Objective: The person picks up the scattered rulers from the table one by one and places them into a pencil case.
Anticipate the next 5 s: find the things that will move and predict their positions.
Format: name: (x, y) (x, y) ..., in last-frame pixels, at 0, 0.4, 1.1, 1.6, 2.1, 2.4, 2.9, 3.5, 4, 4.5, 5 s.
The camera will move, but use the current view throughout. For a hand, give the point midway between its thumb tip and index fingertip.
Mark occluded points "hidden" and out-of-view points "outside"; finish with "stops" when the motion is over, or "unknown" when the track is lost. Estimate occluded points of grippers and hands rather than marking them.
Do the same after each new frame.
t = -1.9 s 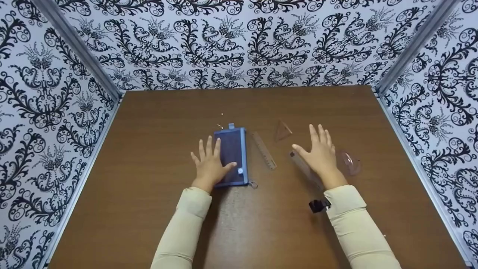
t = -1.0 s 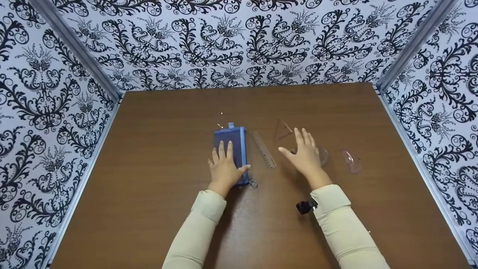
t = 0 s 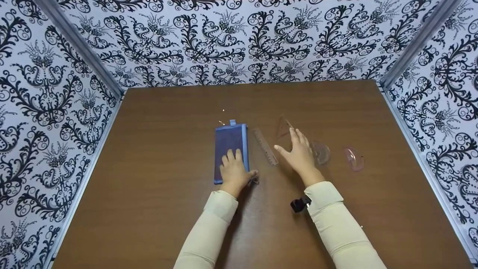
right hand: (285, 139) (283, 140) (281, 141) (279, 143) (277, 147) (276, 150) (273, 153) stops

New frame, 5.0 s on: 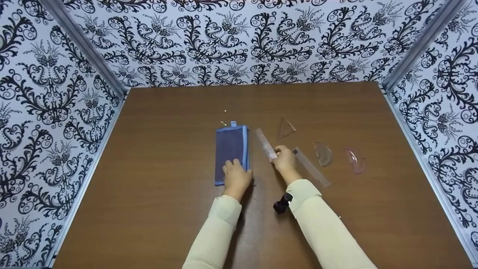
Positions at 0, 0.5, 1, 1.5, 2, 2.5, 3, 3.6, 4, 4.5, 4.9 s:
clear brownish straight ruler: (266, 145) (266, 146) (266, 146) (262, 147) (258, 149) (254, 152) (251, 154) (246, 154) (243, 153) (240, 153) hidden
right hand: (275, 157) (276, 158) (275, 157) (272, 158) (268, 159) (262, 159) (257, 158) (250, 157) (250, 158) stops

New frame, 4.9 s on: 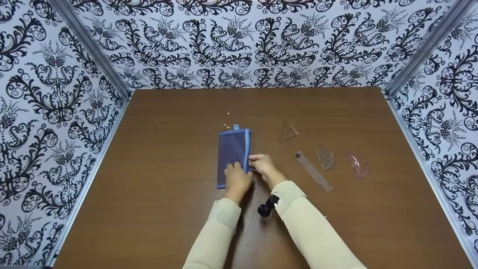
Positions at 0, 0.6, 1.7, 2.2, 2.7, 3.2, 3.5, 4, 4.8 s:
right hand: (250, 163) (249, 163) (260, 154) (265, 151) (269, 147) (272, 147) (276, 148) (283, 148) (295, 152)

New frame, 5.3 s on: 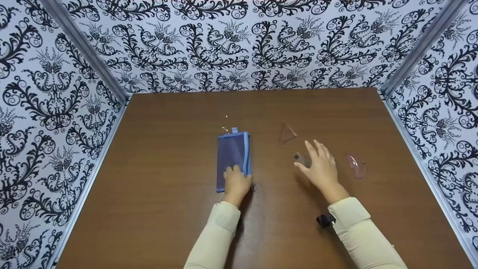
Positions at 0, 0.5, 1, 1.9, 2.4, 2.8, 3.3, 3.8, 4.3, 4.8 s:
clear straight ruler with dark label: (300, 160) (300, 160) (300, 160) (300, 160) (300, 160) (300, 160) (320, 172) stops
right hand: (302, 155) (311, 158) (317, 162) (324, 169) (323, 173) (323, 176) (323, 179) stops

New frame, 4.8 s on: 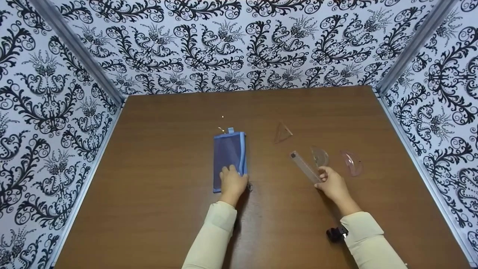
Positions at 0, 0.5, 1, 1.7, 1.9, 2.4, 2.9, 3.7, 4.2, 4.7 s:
clear straight ruler with dark label: (307, 169) (308, 168) (308, 168) (306, 168) (305, 167) (302, 167) (292, 165) (284, 163) (279, 162) (274, 162)
right hand: (319, 180) (319, 181) (318, 182) (318, 181) (318, 180) (312, 178) (303, 176) (292, 174) (287, 173) (282, 173)

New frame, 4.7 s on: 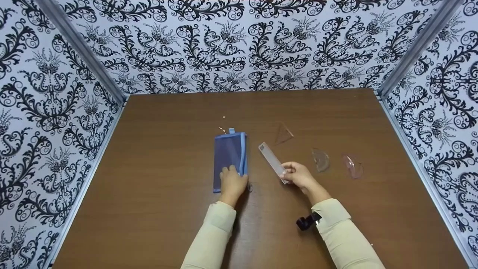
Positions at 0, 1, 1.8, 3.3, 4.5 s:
clear straight ruler with dark label: (275, 163) (262, 165) (253, 166) (243, 162) (236, 158)
right hand: (282, 174) (269, 175) (261, 177) (254, 171) (248, 167)

